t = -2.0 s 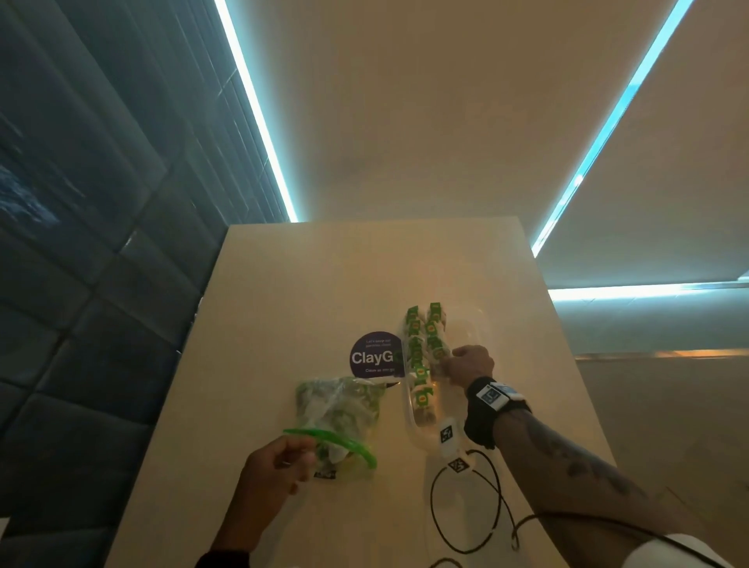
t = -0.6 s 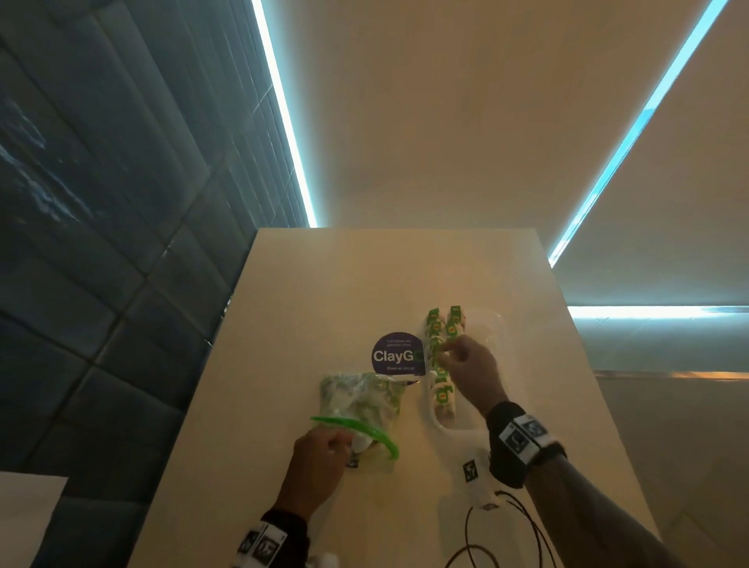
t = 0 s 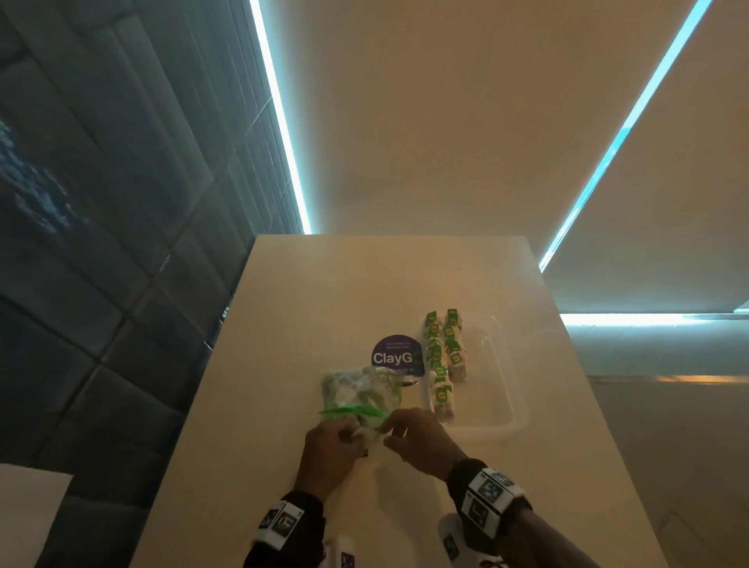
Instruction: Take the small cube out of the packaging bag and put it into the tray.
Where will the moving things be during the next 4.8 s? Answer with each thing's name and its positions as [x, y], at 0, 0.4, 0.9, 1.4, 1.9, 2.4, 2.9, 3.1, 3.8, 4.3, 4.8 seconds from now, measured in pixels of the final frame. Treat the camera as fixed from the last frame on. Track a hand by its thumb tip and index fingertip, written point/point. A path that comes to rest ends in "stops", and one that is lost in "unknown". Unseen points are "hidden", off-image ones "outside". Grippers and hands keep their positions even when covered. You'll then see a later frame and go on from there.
bunch of small green-and-white cube packets: [371, 437] [377, 456] [405, 443] [416, 448] [405, 442] [401, 435] [387, 437] [383, 428] [387, 420] [389, 420] [407, 427]
left hand: [365, 440]/[365, 441] [375, 445]/[361, 430] [360, 442]/[371, 434] [385, 427]/[378, 421] [386, 426]/[379, 428] [356, 435]/[358, 423] [359, 436]/[366, 424] [346, 405]/[372, 415] [376, 420]/[373, 407] [380, 417]/[371, 407] [374, 457]/[367, 480]
right hand: [387, 436]/[381, 429] [369, 438]/[371, 434] [399, 426]/[401, 431] [410, 429]/[410, 433] [402, 424]/[404, 431] [398, 417]/[399, 425] [387, 421]/[386, 426] [391, 414]/[388, 417] [389, 405]/[387, 409] [388, 405]/[392, 400] [407, 413]/[405, 422]

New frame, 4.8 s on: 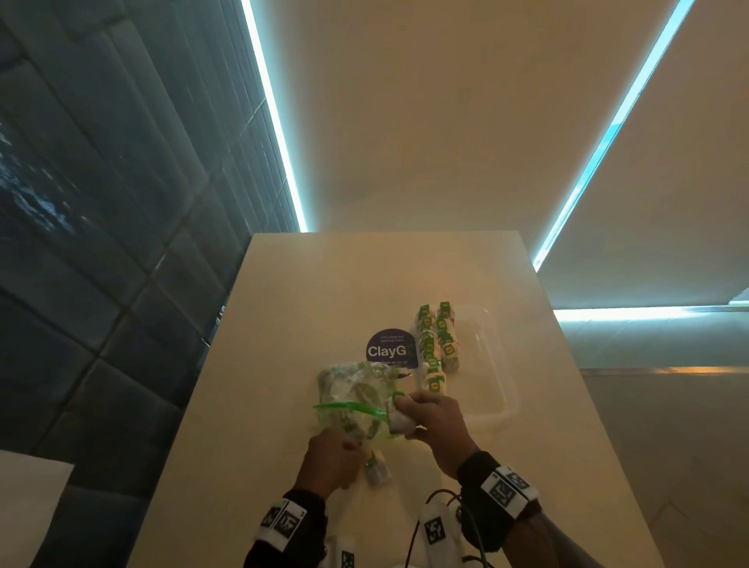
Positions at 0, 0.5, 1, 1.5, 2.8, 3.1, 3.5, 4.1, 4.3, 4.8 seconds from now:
clear zip bag with green seal: [357, 398] [357, 398] [357, 398] [357, 398] [361, 391] [363, 391] [363, 383] stops
bunch of small green-and-white cube packets: [399, 415] [410, 428] [390, 425] [394, 400] [424, 406] [411, 406] [388, 427] [384, 413] [391, 400] [391, 389]
small white cube packet with green tag: [376, 468] [378, 468] [384, 425] [391, 401] hidden hidden hidden hidden hidden hidden
left hand: [368, 445]/[361, 467] [378, 461]/[367, 459] [380, 417]/[379, 410] [386, 404]/[381, 395] [373, 425]/[369, 432] [364, 421]/[365, 426] [366, 424]/[370, 421] [376, 396]/[369, 381] [377, 380]/[372, 375] [388, 388]/[384, 382]
right hand: [399, 401]/[397, 409] [409, 415]/[408, 422] [391, 414]/[393, 416] [392, 389]/[396, 384] [423, 394]/[420, 402] [409, 393]/[409, 402] [385, 416]/[388, 418] [383, 399]/[380, 405] [391, 388]/[390, 394] [396, 384]/[390, 386]

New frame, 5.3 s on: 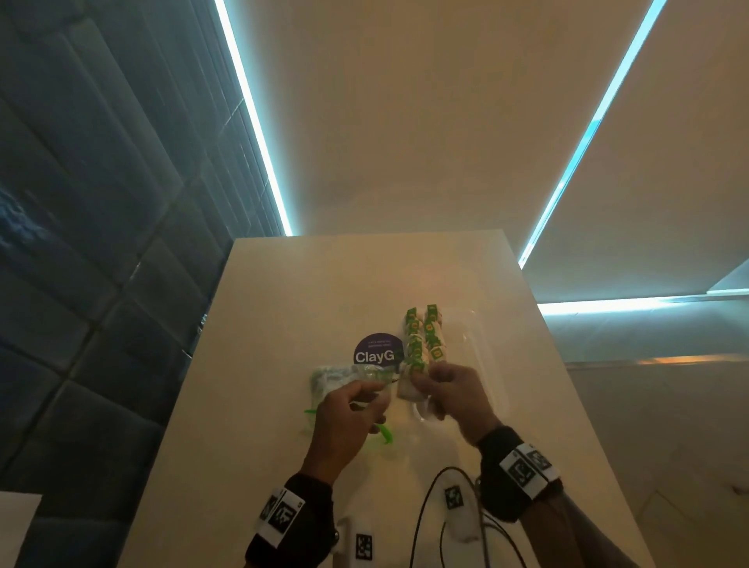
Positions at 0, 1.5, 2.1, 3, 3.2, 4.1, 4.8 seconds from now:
bunch of small green-and-white cube packets: [411, 382] [440, 378] stops
bunch of small green-and-white cube packets: hidden hidden hidden [357, 426] [358, 425] [375, 438] [382, 442]
left hand: [386, 397]/[385, 386] [332, 458]/[334, 452] [340, 428]/[346, 424] [367, 431]/[360, 428] [360, 422]/[355, 409] [336, 431]/[347, 413] [344, 427]/[340, 418]
right hand: [417, 376]/[417, 384] [426, 371]/[440, 382] [445, 379]/[462, 362] [355, 438]/[361, 439] [359, 433]/[366, 439] [374, 427]/[376, 435] [381, 429]/[382, 434]

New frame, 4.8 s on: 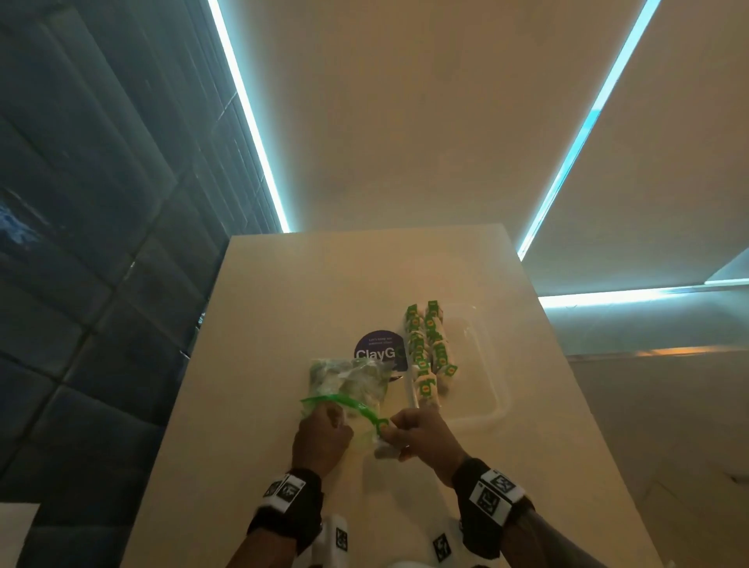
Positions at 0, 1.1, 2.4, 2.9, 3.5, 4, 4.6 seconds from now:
clear zip bag with green seal: [348, 392] [344, 401] [344, 401] [344, 401] [343, 400] [340, 406] [340, 407]
bunch of small green-and-white cube packets: [385, 442] [370, 449] [367, 417] [381, 416] [398, 416] [392, 422] [363, 429]
left hand: [346, 427]/[342, 418] [365, 434]/[365, 427] [361, 413]/[360, 411] [336, 435]/[350, 434] [353, 439]/[361, 426] [352, 439]/[350, 432] [351, 418]/[342, 407]
right hand: [383, 429]/[385, 434] [369, 441]/[369, 440] [366, 403]/[367, 402] [381, 401]/[380, 411] [399, 404]/[396, 414] [393, 409]/[392, 420] [367, 418]/[368, 424]

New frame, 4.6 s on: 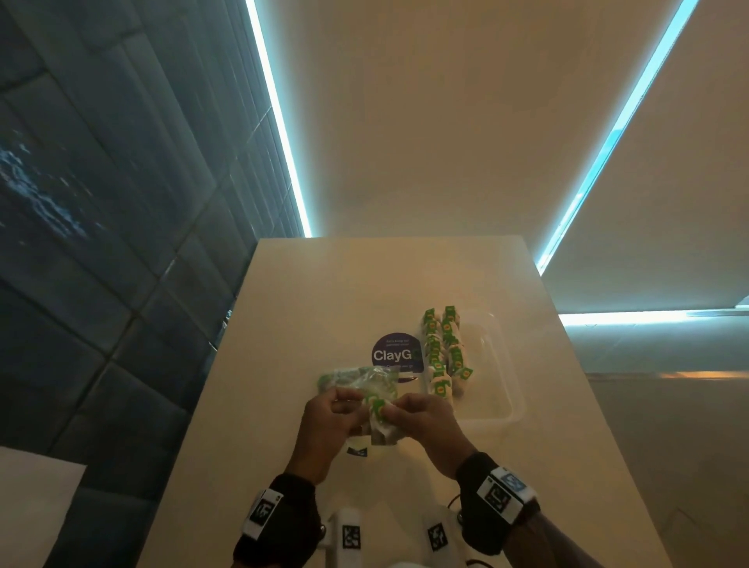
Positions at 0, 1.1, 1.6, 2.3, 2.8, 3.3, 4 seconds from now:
bunch of small green-and-white cube packets: [380, 419] [391, 404] [405, 391] [462, 397] stops
left hand: [369, 409]/[360, 399] [385, 398]/[381, 390] [389, 392]/[388, 385] [365, 428]/[367, 424] [360, 436]/[362, 428] [356, 444]/[360, 438] [360, 438]/[369, 420]
right hand: [385, 409]/[385, 415] [400, 392]/[381, 399] [405, 392]/[406, 397] [462, 396]/[466, 392] [450, 397]/[464, 394] [453, 403]/[471, 395] [382, 417]/[396, 391]

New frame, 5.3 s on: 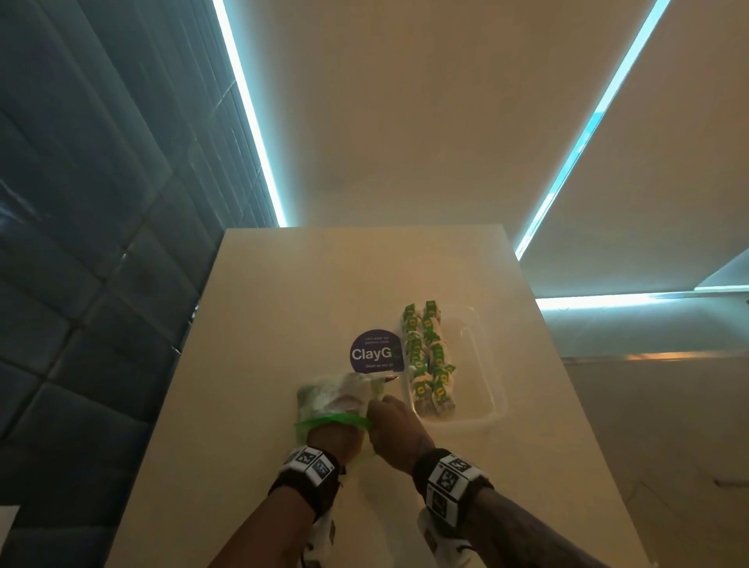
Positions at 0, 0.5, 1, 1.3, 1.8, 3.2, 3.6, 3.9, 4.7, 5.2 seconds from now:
bunch of small green-and-white cube packets: hidden hidden [342, 444] [341, 443] [346, 445] [381, 442] [358, 449] [359, 449] [375, 439] [388, 442]
left hand: [362, 409]/[359, 384] [352, 430]/[356, 412] [348, 445]/[351, 440] [344, 459]/[353, 446] [347, 439]/[348, 442] [350, 440]/[342, 445] [342, 462]/[347, 446] [345, 427]/[338, 409] [327, 462]/[343, 453] [345, 435]/[333, 437]
right hand: [368, 425]/[362, 416] [378, 423]/[375, 414] [358, 434]/[356, 409] [343, 450]/[328, 434] [356, 436]/[360, 435] [381, 425]/[376, 425] [359, 443]/[359, 442] [358, 430]/[355, 431] [375, 426]/[369, 415] [389, 426]/[382, 418]

